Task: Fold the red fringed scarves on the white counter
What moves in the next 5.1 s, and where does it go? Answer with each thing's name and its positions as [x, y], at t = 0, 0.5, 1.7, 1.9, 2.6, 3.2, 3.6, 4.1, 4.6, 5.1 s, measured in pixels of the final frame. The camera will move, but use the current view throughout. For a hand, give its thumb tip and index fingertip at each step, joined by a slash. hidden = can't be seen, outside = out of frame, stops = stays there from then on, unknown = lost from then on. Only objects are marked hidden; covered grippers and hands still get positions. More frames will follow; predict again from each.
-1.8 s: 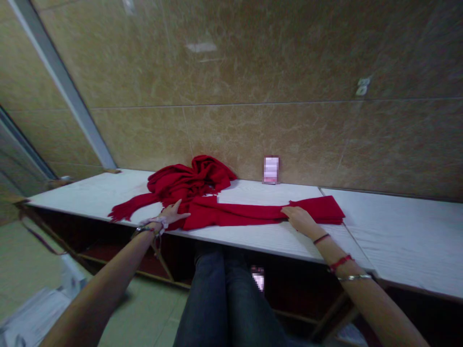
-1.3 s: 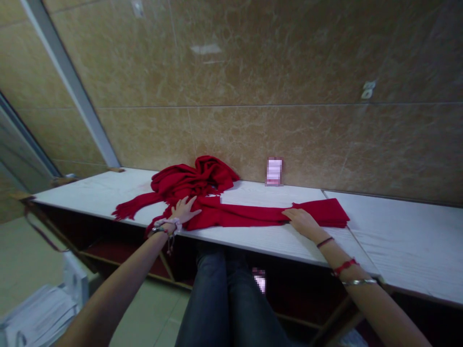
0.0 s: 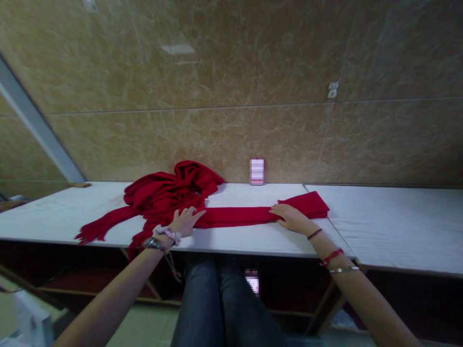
red fringed scarf: [228, 217] [225, 213] [243, 218] [241, 219] [239, 219] [234, 220] [233, 220] [232, 223] stops
left hand: [193, 226]/[205, 212] [254, 221]/[256, 211] [189, 222]/[190, 213] [162, 221]/[160, 208] [205, 219]/[211, 217] [195, 215]/[203, 215] [208, 222]/[214, 220] [210, 228]/[218, 225] [214, 226]/[221, 221] [213, 233]/[222, 232]
right hand: [277, 219]/[268, 212] [308, 206]/[302, 200] [270, 218]/[261, 213] [273, 219]/[262, 213] [274, 213]/[264, 207] [275, 221]/[263, 216] [273, 220]/[262, 214] [270, 223]/[261, 222] [272, 225]/[262, 223] [275, 227]/[266, 228]

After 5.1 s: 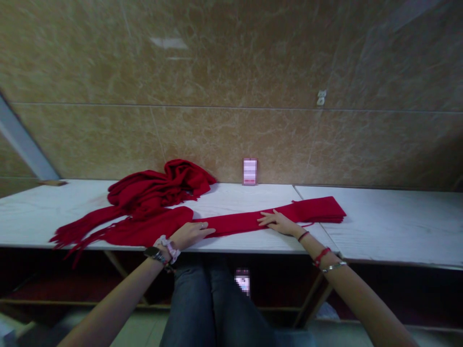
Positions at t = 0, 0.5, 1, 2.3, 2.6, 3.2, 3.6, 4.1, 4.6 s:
red fringed scarf: [224, 225] [224, 224] [228, 216] [231, 219] [214, 219] [212, 220] stops
left hand: [205, 232]/[214, 231] [207, 233]/[217, 229] [214, 221]/[222, 217] [217, 226]/[227, 227] [242, 216]/[248, 208] [245, 222]/[250, 213] stops
right hand: [266, 225]/[258, 227] [268, 226]/[256, 226] [263, 222]/[254, 219] [268, 225]/[255, 224] [268, 226]/[253, 225] [275, 216]/[270, 208] [260, 220]/[255, 211] [265, 220]/[260, 213] [294, 216]/[286, 216]

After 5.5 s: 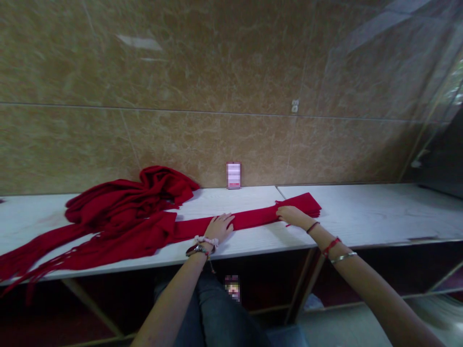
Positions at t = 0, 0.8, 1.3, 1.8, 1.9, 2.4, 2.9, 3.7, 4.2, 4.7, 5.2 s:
right hand: [279, 216]/[277, 218] [284, 218]/[279, 221] [251, 225]/[246, 217] [241, 219]/[241, 209] [241, 221]/[239, 213] [259, 214]/[257, 206] [249, 218]/[246, 212] [258, 216]/[255, 208] [258, 217]/[255, 210] [253, 219]/[249, 213] [243, 225]/[238, 217]

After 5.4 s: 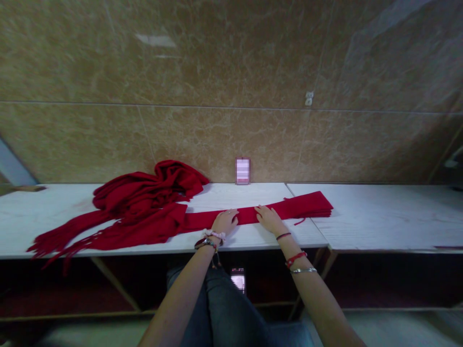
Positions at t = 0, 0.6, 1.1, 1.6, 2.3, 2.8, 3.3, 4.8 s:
red fringed scarf: [203, 221] [202, 220] [202, 221] [200, 221] [201, 219] [214, 220] [212, 218] [229, 215]
left hand: [235, 218]/[240, 213] [233, 218]/[237, 211] [231, 218]/[229, 210] [232, 218]/[227, 210] [233, 219]/[229, 209] [209, 222]/[208, 213] [224, 221]/[219, 213] unknown
right hand: [258, 215]/[254, 209] [256, 216]/[255, 208] [241, 218]/[240, 210] [252, 211]/[251, 203] [273, 212]/[270, 205] [272, 213]/[269, 206] [272, 212]/[269, 206] [247, 226]/[240, 222]

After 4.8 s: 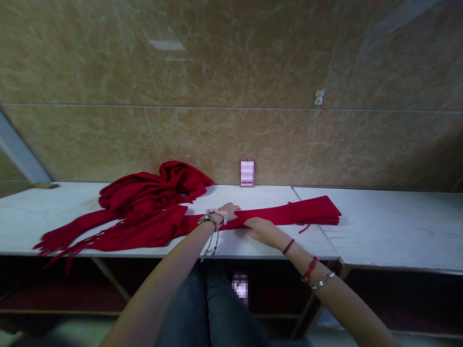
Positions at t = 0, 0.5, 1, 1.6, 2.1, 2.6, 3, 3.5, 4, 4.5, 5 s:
red fringed scarf: [231, 221] [232, 223] [233, 223] [231, 219] [234, 214] [247, 219] [241, 218] [219, 208] [219, 212] [214, 212] [215, 217]
right hand: [250, 233]/[243, 228] [254, 223]/[248, 224] [248, 225]/[242, 227] [245, 219]/[245, 220] [267, 195]/[265, 195] [330, 208]/[323, 204] [319, 208]/[312, 198] [282, 203]/[276, 197] [286, 208]/[278, 199] [278, 199]/[271, 195] [271, 181]/[262, 179]

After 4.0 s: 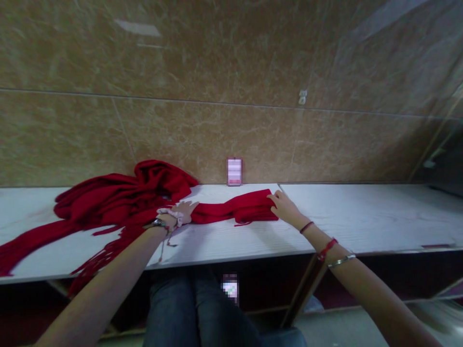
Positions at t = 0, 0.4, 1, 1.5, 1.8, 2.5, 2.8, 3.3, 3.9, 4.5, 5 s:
red fringed scarf: [206, 213] [201, 213] [202, 219] [203, 220] [201, 219] [201, 221] [201, 222] [200, 217] [202, 218] [203, 218] [211, 221]
left hand: [196, 212]/[202, 199] [233, 219]/[235, 200] [247, 209]/[242, 190] [248, 220]/[249, 206] [245, 216]/[247, 203] [232, 221]/[242, 212] [245, 218]/[250, 207] [245, 207]/[253, 203] [250, 213]/[257, 203] [261, 208]/[263, 199] [258, 220]/[258, 205]
right hand: [274, 205]/[266, 196] [266, 197]/[260, 193] [259, 179]/[250, 177] [285, 209]/[270, 203] [286, 206]/[271, 200] [285, 208]/[273, 204] [282, 213]/[272, 204] [290, 207]/[277, 201] [292, 210]/[279, 206] [275, 205]/[268, 197] [287, 195]/[278, 188]

